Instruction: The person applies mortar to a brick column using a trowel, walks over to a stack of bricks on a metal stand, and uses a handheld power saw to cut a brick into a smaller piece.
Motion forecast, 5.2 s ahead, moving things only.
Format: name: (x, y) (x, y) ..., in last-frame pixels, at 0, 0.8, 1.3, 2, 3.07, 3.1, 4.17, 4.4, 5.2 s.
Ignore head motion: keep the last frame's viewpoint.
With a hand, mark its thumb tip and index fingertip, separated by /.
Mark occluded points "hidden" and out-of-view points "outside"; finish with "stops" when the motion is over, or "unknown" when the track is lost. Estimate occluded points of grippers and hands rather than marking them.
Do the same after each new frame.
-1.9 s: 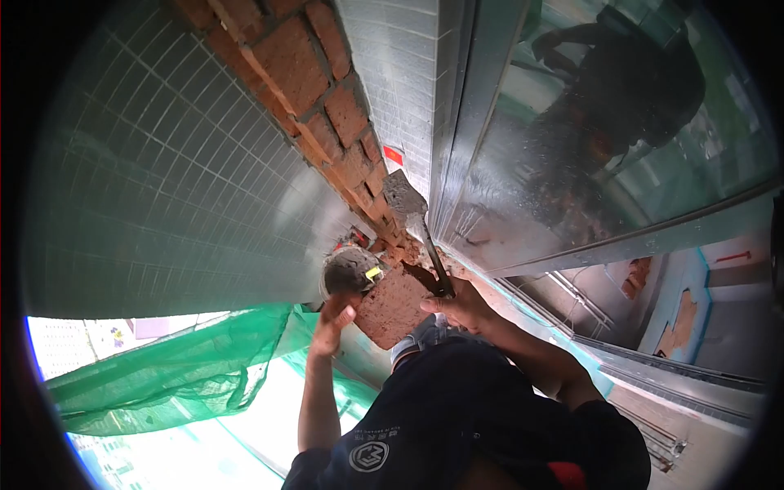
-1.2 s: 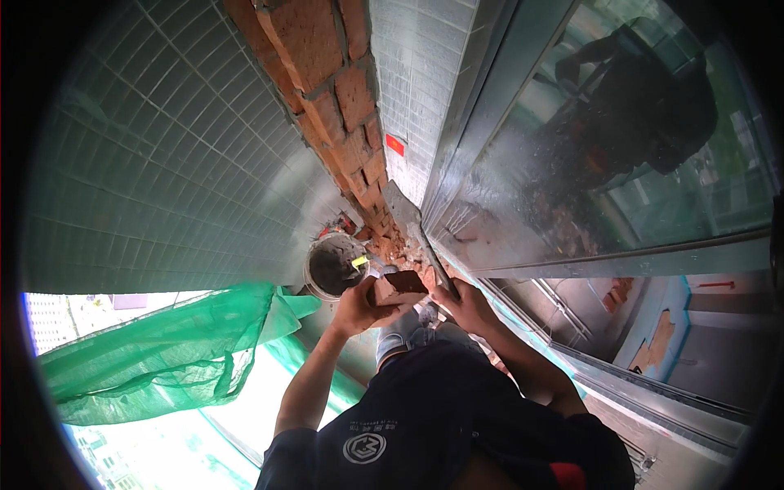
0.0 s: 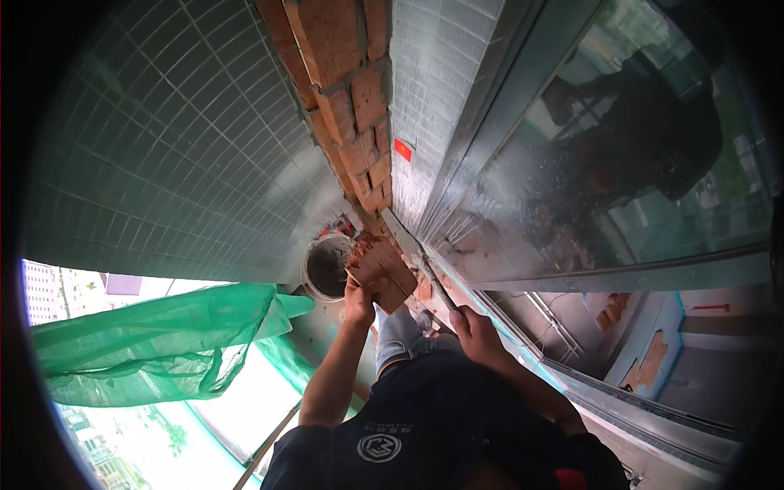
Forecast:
metal brick trowel: (416, 255) (416, 264) (427, 276) (402, 262) (423, 271) (432, 279) (467, 107) (488, 91) (431, 79)
trimmed red brick: (382, 274) (392, 278) (380, 288) (380, 280) (373, 281) (369, 285) (375, 250) (367, 251) hidden
left hand: (380, 279)/(375, 260) (375, 267)/(388, 262) (365, 279)/(379, 273) (380, 285)/(372, 270) (369, 290)/(365, 266) (365, 291)/(363, 267) (364, 304)/(348, 278) (325, 324)/(337, 269) unknown
right hand: (454, 315)/(456, 319) (456, 314)/(462, 317) (460, 311)/(468, 315) (442, 305)/(452, 310) (450, 308)/(458, 316) (455, 311)/(461, 319) (426, 235)/(430, 236) (427, 239)/(429, 229) (394, 199)/(405, 183)

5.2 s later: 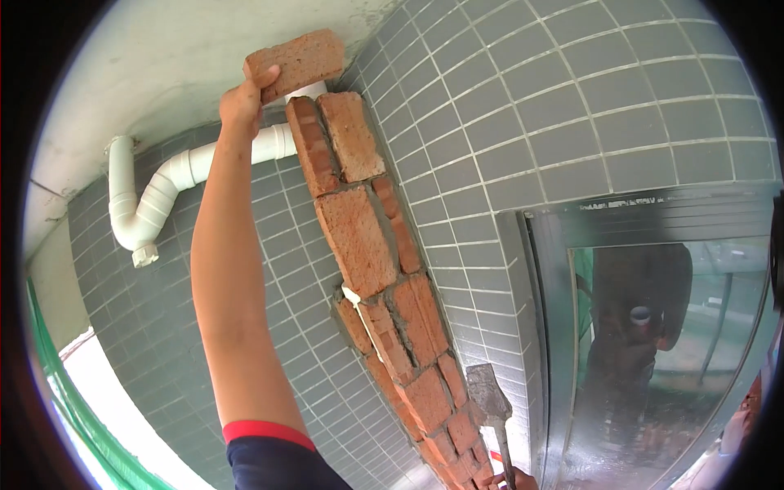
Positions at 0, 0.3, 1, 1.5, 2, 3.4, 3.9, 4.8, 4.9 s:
metal brick trowel: (495, 416) (503, 406) (478, 398) (479, 395) (476, 395) (392, 127) (365, 79) (362, 90) (362, 95)
trimmed red brick: (295, 65) (311, 62) (319, 74) stops
left hand: (275, 68)/(261, 90) (295, 61)/(282, 76) (301, 70)/(291, 76) (302, 70)/(293, 77) (301, 70)/(297, 70) (305, 72)/(299, 87) (305, 70)/(294, 82) (307, 71)/(304, 79) (309, 70)/(307, 78)
right hand: outside/(491, 483) (482, 484)/(493, 458) (469, 474)/(479, 462) (468, 469)/(479, 456) (465, 472)/(474, 453) (431, 191)/(431, 163) (379, 124)/(383, 103) (387, 141)/(388, 126) (386, 140)/(387, 123)

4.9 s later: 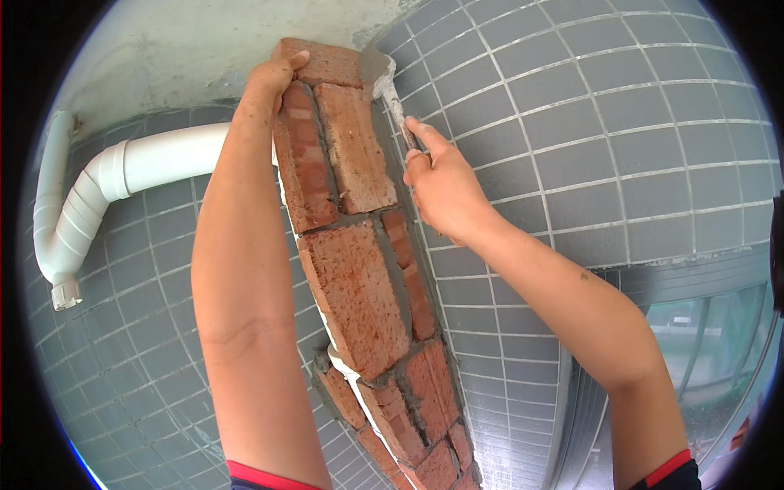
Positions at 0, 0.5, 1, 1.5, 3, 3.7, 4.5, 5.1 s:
metal brick trowel: (387, 88) (383, 90) (386, 94) (382, 87) (421, 108) (538, 201) (535, 256) (565, 343)
left hand: (309, 53)/(302, 66) (309, 50)/(302, 66) (309, 56)/(301, 69) (296, 54)/(291, 76) (296, 59)/(289, 73) (302, 61)/(293, 74) (313, 145)/(282, 133) (303, 178)/(276, 162)
right hand: (416, 156)/(413, 134) (419, 159)/(413, 137) (420, 164)/(414, 144) (420, 158)/(412, 136) (464, 188)/(456, 155) (607, 341)/(588, 287) (602, 382)/(586, 331) (596, 457)/(597, 408)

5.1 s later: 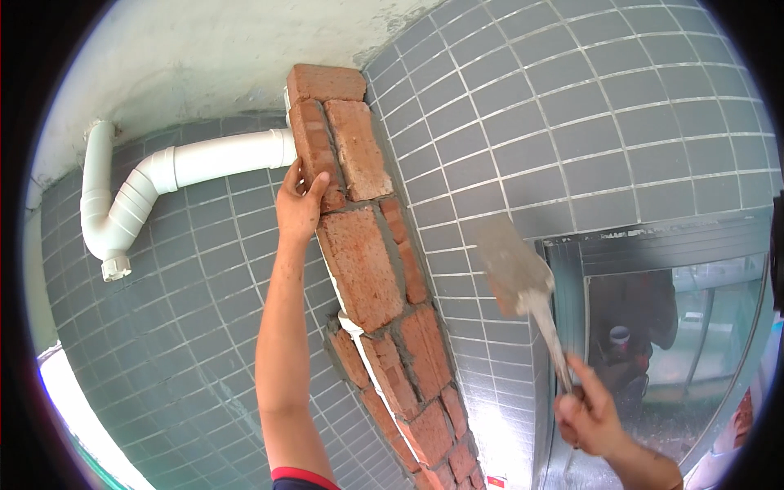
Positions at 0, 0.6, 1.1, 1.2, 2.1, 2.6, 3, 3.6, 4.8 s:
metal brick trowel: (534, 300) hidden hidden hidden hidden outside hidden hidden hidden
left hand: (326, 173)/(304, 160) outside outside outside outside outside outside outside unknown
right hand: (564, 406)/(568, 362) outside outside outside outside unknown

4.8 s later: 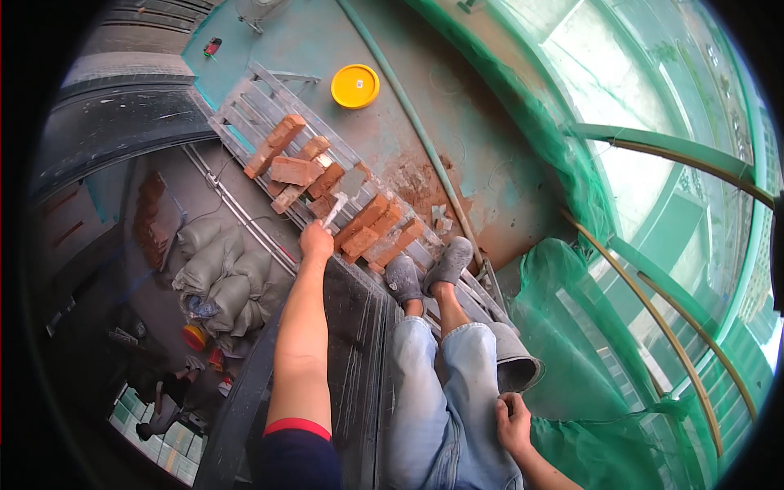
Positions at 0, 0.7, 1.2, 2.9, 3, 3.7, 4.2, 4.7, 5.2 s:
metal brick trowel: (341, 201) (337, 185) stops
left hand: (327, 229)/(322, 227) (374, 241)/(351, 210) (371, 243)/(350, 212) (347, 194)/(353, 220) (345, 194)/(352, 220) (356, 213)/(363, 237) (374, 205)/(382, 232) (385, 212)/(385, 235) (373, 177)/(375, 182)
right hand: (499, 403)/(502, 402) (521, 385)/(524, 393) (562, 326)/(558, 335) (401, 31)/(405, 30) (393, 30)/(397, 29) (351, 39)/(351, 39) (328, 68)/(328, 68) (345, 49)/(347, 48) (352, 38)/(356, 36)

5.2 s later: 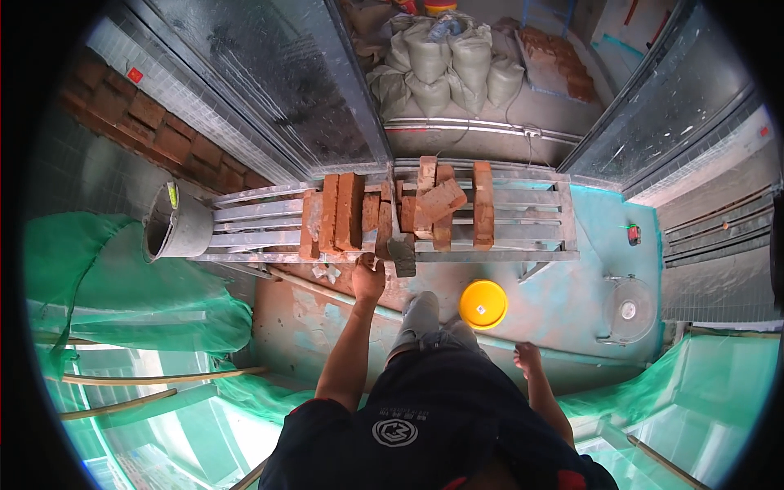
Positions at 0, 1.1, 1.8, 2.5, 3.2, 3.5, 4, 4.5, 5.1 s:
metal brick trowel: (397, 230) (277, 228) (284, 235) (284, 235) (284, 235) (284, 235) (284, 235) (284, 235) hidden
short red brick piece: (440, 202) (440, 202) (440, 202) (405, 195) (404, 199) (402, 194) hidden hidden hidden
pair of red bricks: (483, 205) (483, 205) (480, 203) (485, 205) (458, 206) (466, 199) (466, 207) (503, 229) (633, 344)
left hand: (380, 259)/(374, 257) (280, 225)/(276, 224) (358, 210)/(357, 201) (405, 202)/(407, 196) (410, 207)/(418, 199) (406, 208)/(408, 199) (420, 217)/(390, 193) (431, 217)/(409, 192) (403, 219)/(390, 193)
right hand: (517, 344)/(517, 348) (514, 292)/(520, 290) (486, 223)/(494, 211) (475, 221)/(491, 218) (435, 254)/(480, 218) (461, 243)/(496, 204) (463, 247)/(499, 208) (504, 262)/(536, 228) (627, 356)/(641, 340)

